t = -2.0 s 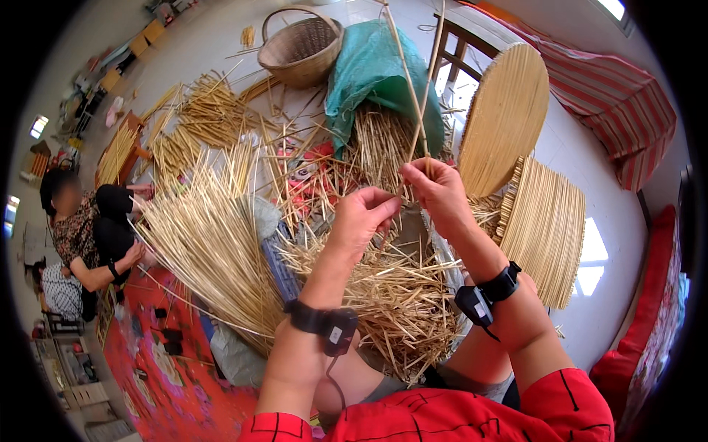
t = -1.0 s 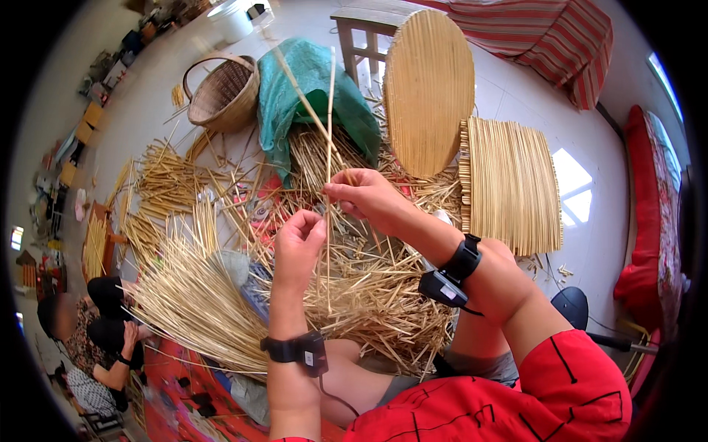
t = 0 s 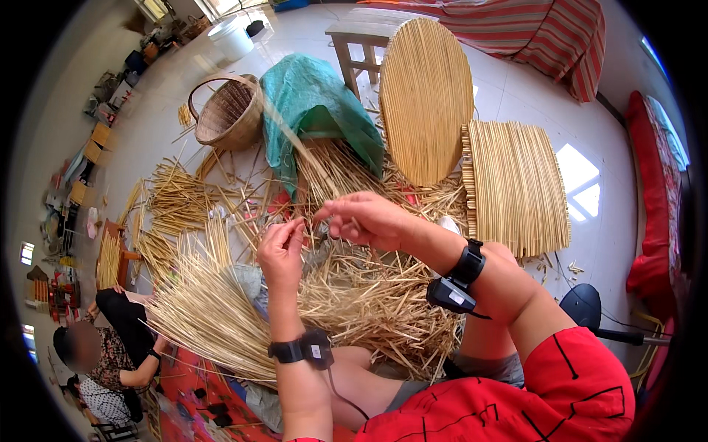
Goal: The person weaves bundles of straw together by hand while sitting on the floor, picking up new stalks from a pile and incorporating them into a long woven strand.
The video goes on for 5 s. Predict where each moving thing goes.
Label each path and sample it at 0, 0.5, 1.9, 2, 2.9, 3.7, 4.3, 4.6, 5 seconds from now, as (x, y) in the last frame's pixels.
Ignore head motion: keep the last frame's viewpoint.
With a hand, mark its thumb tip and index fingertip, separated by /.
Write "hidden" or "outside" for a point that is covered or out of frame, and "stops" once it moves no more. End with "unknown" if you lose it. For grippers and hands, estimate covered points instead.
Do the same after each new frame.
long thin straw stalk: (310, 166) (269, 199) (301, 135) (302, 136) (315, 141) (302, 137) (300, 144) (307, 143) (294, 141)
long straw stalk with dry husk: (285, 130) (269, 181) (268, 102) (263, 104) (316, 103) (277, 110) (308, 102) (316, 99) (296, 102)
left hand: (300, 227)/(298, 218) (281, 217)/(292, 210) (333, 231)/(328, 237) stops
right hand: (326, 211)/(321, 219) (315, 255)/(320, 261) (328, 214)/(328, 215) (329, 215)/(328, 215) (328, 212)/(328, 207) (331, 219)/(330, 217) (328, 220)/(326, 218) (329, 218)/(325, 212) (328, 225)/(328, 220)

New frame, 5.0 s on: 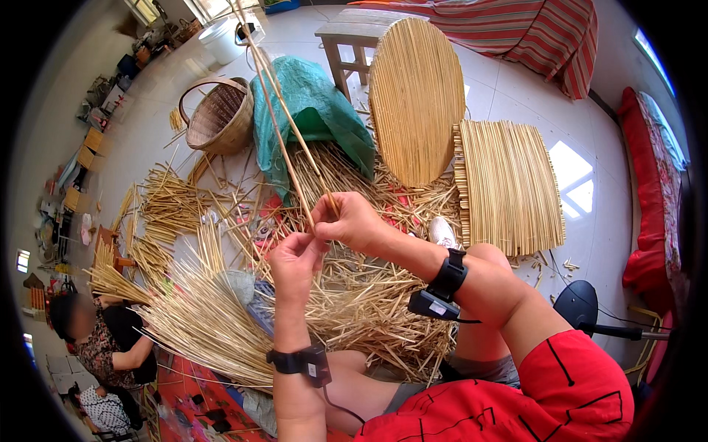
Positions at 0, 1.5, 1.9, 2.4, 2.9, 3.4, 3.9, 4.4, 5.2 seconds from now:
long thin straw stalk: (282, 146) (277, 141) (277, 143) (246, 183) (264, 245) (299, 159) (304, 181) (308, 187) (303, 189)
long straw stalk with dry husk: (283, 106) (290, 104) (298, 98) (234, 145) (235, 222) (305, 89) (276, 104) (277, 104) (283, 106)
left hand: (320, 234)/(321, 240) (315, 240)/(327, 240) (310, 237)/(325, 236) (285, 228)/(290, 226) (246, 237)/(250, 237) (327, 241)/(330, 242) (319, 234)/(322, 230) (324, 236)/(324, 243) (321, 235)/(324, 240)
right hand: (318, 231)/(317, 226) (318, 233)/(315, 225) (316, 224)/(314, 222) (316, 250)/(320, 253) (338, 275)/(341, 276) (325, 189)/(325, 189) (316, 218)/(316, 221) (322, 221)/(321, 219) (318, 223)/(316, 222)

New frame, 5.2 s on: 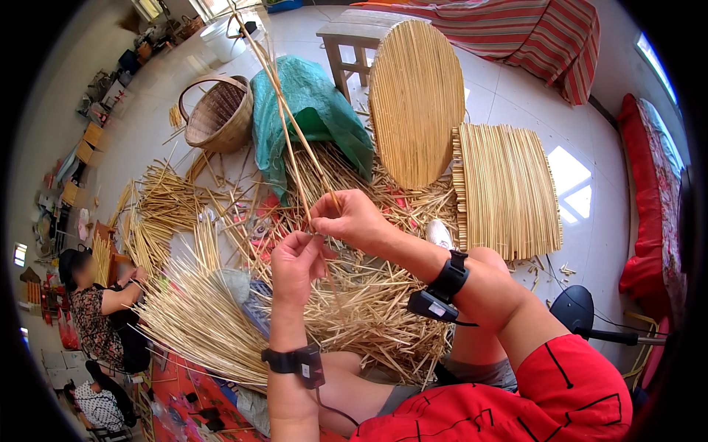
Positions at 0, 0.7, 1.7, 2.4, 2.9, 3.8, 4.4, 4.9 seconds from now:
long thin straw stalk: (301, 188) (288, 206) (289, 226) (275, 214) (279, 209) (271, 209) stops
long straw stalk with dry husk: (283, 104) (252, 142) (273, 141) (244, 124) (268, 119) (237, 122) (218, 130) (219, 130)
left hand: (317, 234)/(321, 240) (299, 223)/(303, 223) (292, 232)/(294, 229) stops
right hand: (315, 222)/(313, 221) (310, 235)/(315, 235) (305, 246)/(308, 245) (307, 239)/(312, 236) (305, 236)/(309, 237) (305, 243)/(309, 245) (304, 241)/(311, 239) (302, 242)/(307, 244)

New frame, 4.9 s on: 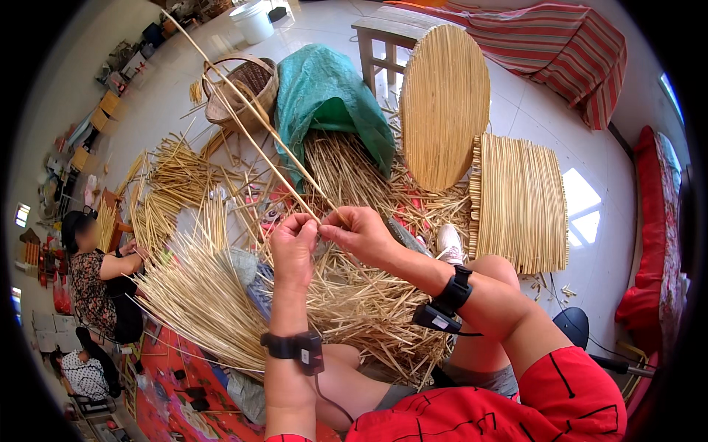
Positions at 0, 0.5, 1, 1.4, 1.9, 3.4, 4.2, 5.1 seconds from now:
long thin straw stalk: (293, 192) (294, 192) (295, 191) (294, 194) (297, 189) (258, 207) (291, 218) (348, 208)
long straw stalk with dry husk: (250, 106) (260, 105) (287, 94) (270, 106) (262, 110) (262, 145) (269, 133) (346, 81)
left hand: (312, 221)/(313, 219) (310, 217)/(312, 212) (310, 215)/(315, 212) (306, 216)/(311, 215) (314, 215)/(317, 218) (275, 228)/(272, 231) (283, 206)/(289, 199) (349, 227)/(352, 232)
right hand: (322, 229)/(326, 232) (324, 225)/(323, 232) (324, 225)/(325, 231) (323, 228)/(323, 235) (325, 226)/(332, 233) (332, 219)/(333, 226) (320, 252)/(323, 252) (348, 175)/(342, 177)

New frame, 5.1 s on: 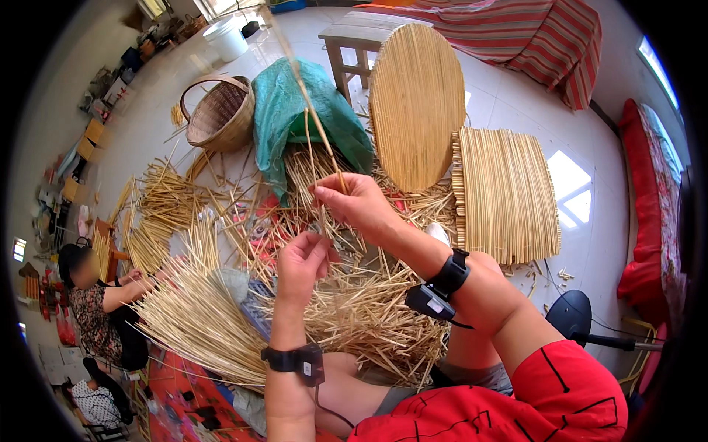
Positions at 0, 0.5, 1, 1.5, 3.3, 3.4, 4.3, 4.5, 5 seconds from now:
long thin straw stalk: (322, 221) (330, 230) (326, 233) (309, 265) (302, 210) (301, 211) (223, 246) (175, 279) (177, 372)
long straw stalk with dry husk: (306, 97) (322, 83) (271, 109) (237, 177) (311, 98) (315, 93) (273, 171) (265, 188) (238, 185)
left hand: (325, 239)/(329, 244) (339, 249)/(344, 254) (284, 227)/(274, 209) (242, 225)/(243, 215) (297, 228)/(297, 208) (296, 229)/(297, 210) (227, 247)/(228, 242) (175, 264)/(179, 256) (137, 358)/(138, 351)
right hand: (318, 190)/(314, 192) (323, 182)/(322, 185) (309, 212)/(310, 215) (297, 259)/(299, 262) (320, 193)/(322, 196) (326, 189)/(329, 187) (368, 151)/(363, 154) (353, 239)/(352, 236) (338, 230)/(348, 235)

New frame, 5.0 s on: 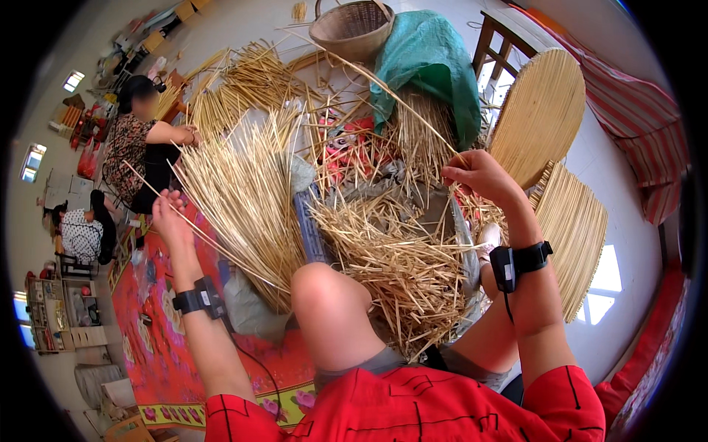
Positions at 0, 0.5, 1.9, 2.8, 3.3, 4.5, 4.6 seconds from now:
long thin straw stalk: (194, 227) (224, 230) hidden hidden hidden hidden hidden
long straw stalk with dry husk: (376, 81) (359, 83) (442, 83) (452, 84) (418, 52) (435, 59) (441, 62)
left hand: (161, 195)/(166, 189) (244, 205)/(237, 201) (435, 180)/(433, 189) (430, 175)/(427, 181) (430, 177)/(430, 184) stops
right hand: (444, 170)/(448, 180) (427, 167)/(425, 182) (440, 173)/(438, 172) (434, 167)/(435, 163) (431, 168)/(432, 165) (431, 175)/(429, 173) (431, 174)/(430, 173)

